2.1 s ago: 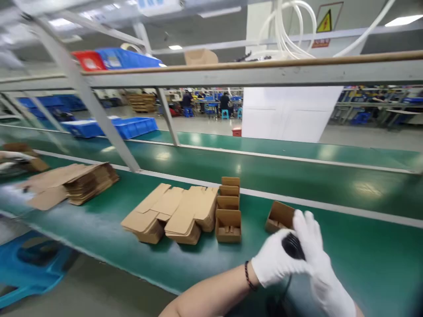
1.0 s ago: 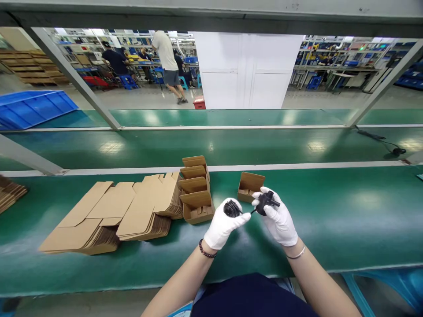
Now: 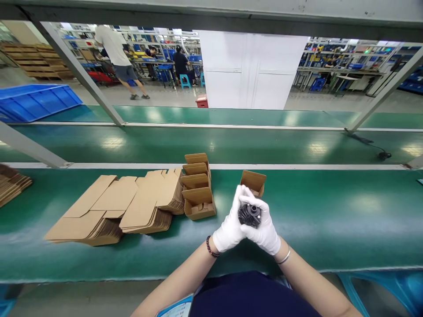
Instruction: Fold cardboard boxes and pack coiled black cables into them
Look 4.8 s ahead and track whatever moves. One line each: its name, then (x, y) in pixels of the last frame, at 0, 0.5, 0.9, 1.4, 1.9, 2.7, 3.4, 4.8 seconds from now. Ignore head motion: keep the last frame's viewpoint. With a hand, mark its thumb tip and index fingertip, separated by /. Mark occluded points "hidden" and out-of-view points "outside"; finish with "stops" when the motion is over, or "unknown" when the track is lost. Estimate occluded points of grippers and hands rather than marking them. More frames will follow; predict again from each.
black coiled cable with pump: (250, 215) (263, 178) (245, 184) (247, 188) (249, 188) (253, 191) (256, 189) (248, 191)
left hand: (255, 223)/(241, 189) (248, 208)/(244, 190) (243, 194)/(241, 192) (246, 194)/(243, 194) (243, 195)/(244, 196) (244, 197)/(247, 196) (242, 199)/(246, 193) (252, 202)/(248, 185)
right hand: (243, 230)/(247, 202) (254, 180)/(262, 171) (241, 190)/(246, 183) (245, 192)/(248, 189) (253, 191)/(253, 192) (257, 195)/(258, 196) (266, 185)/(262, 187) (252, 190)/(250, 191)

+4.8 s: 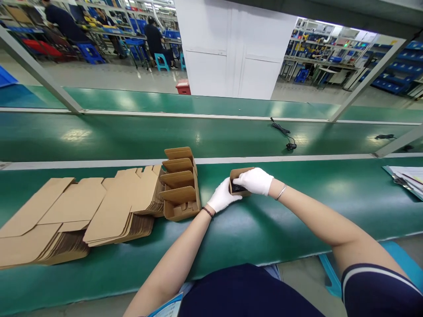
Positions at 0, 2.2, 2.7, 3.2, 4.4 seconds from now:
small open cardboard box: (240, 182) hidden (247, 187) (247, 187) (251, 172)
black coiled cable with pump: (238, 187) (241, 206) (247, 185) (249, 178) (259, 197)
left hand: (242, 197)/(237, 180) (234, 186)/(237, 179) (237, 186)/(237, 178) (238, 179)/(239, 169) (241, 173)/(240, 174)
right hand: (241, 185)/(240, 186) (242, 210)/(257, 169) (263, 189)/(263, 178) (255, 180)/(257, 184) (249, 185)/(245, 182)

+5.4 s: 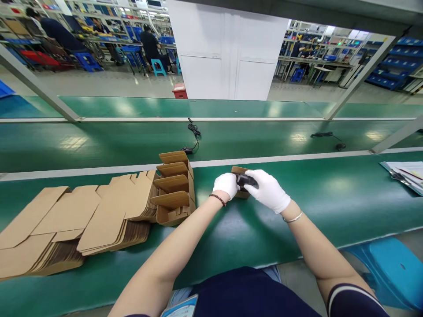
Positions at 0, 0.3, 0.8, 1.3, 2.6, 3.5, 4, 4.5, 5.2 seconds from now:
small open cardboard box: (241, 182) (243, 181) (239, 181) (239, 179) (236, 176) (236, 184) (237, 188) (239, 193) (266, 181)
black coiled cable with pump: (246, 180) (240, 182) (239, 180) (236, 181) (238, 179) (237, 188) hidden hidden (298, 163)
left hand: (238, 186)/(236, 183) (237, 185)/(235, 187) (231, 184)/(233, 184) (228, 183)/(229, 168) (239, 192)/(218, 168) (240, 197)/(232, 184) unknown
right hand: (249, 184)/(246, 176) (245, 185)/(242, 179) (244, 183)/(242, 181) (240, 185)/(242, 183) (246, 175)/(243, 176) (245, 189)/(241, 188) (251, 191)/(251, 191) unknown

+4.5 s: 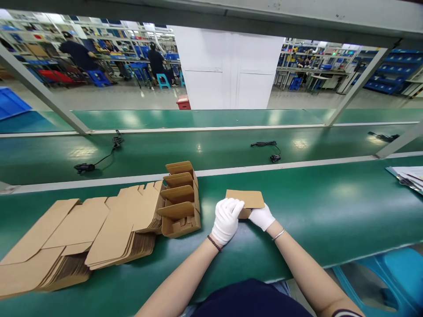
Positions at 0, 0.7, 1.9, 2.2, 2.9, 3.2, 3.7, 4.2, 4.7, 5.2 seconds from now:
small open cardboard box: (245, 203) (272, 192) (235, 213) (225, 203) (223, 198) (218, 189) (220, 194) stops
black coiled cable with pump: hidden (299, 172) (421, 196) (301, 214) (275, 250) stops
black coiled cable with pump: (269, 150) (269, 150) (269, 150) (269, 150) (217, 153) (218, 155) (263, 191) (257, 209) (253, 217) (264, 203)
left hand: (234, 209)/(243, 205) (241, 213)/(225, 188) (227, 221)/(221, 197) (223, 212)/(206, 194) (222, 212)/(222, 202) (223, 205)/(219, 194) (257, 192)/(244, 172) (239, 190)/(242, 184) (204, 178)/(211, 171) (266, 225)/(254, 204)

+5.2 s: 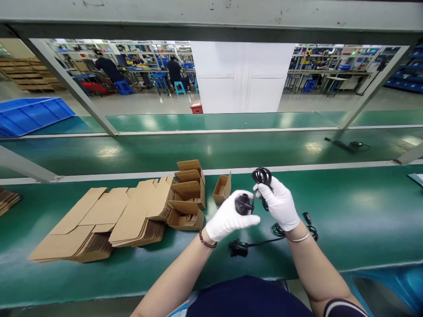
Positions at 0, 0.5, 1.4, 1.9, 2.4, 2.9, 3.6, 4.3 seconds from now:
black coiled cable with pump: (254, 191) (232, 190) (241, 198) (239, 200) (226, 189) (229, 191) (243, 199) (238, 195)
left hand: (262, 219)/(253, 199) (247, 196)/(234, 183) (252, 205)/(242, 193) (252, 207)/(239, 196) (228, 186)/(225, 184) (233, 189)/(226, 177) (250, 210)/(242, 194) (237, 203)/(230, 189)
right hand: (258, 184)/(253, 181) (243, 200)/(237, 179) (251, 192)/(246, 182) (246, 204)/(245, 189) (239, 209)/(246, 187) (243, 208)/(239, 197) (265, 190)/(256, 187) (258, 188)/(260, 186)

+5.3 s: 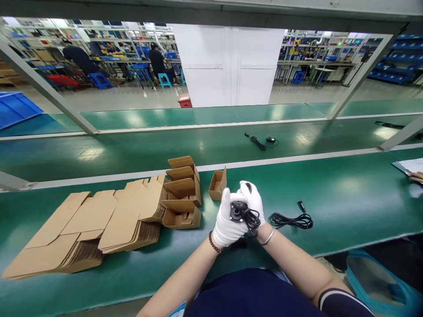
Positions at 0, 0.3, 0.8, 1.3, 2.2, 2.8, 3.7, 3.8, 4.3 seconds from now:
small open cardboard box: (217, 184) (217, 184) (217, 184) (217, 184) (229, 190) (230, 185) stops
black coiled cable with pump: (245, 215) (239, 207) (236, 195) (252, 194) (250, 176) (226, 195) stops
left hand: (253, 219)/(232, 189) (255, 218)/(242, 199) (243, 197)/(239, 189) (227, 195)/(226, 178) (234, 207)/(204, 180) (233, 200)/(227, 189) (228, 207)/(230, 198) (228, 206)/(230, 200) (230, 205)/(230, 205)
right hand: (243, 183)/(240, 182) (250, 188)/(247, 179) (235, 216)/(235, 186) (247, 193)/(245, 182) (244, 187)/(239, 170) (233, 194)/(228, 193) (234, 199)/(228, 199) (236, 200)/(231, 201) (240, 202)/(234, 202)

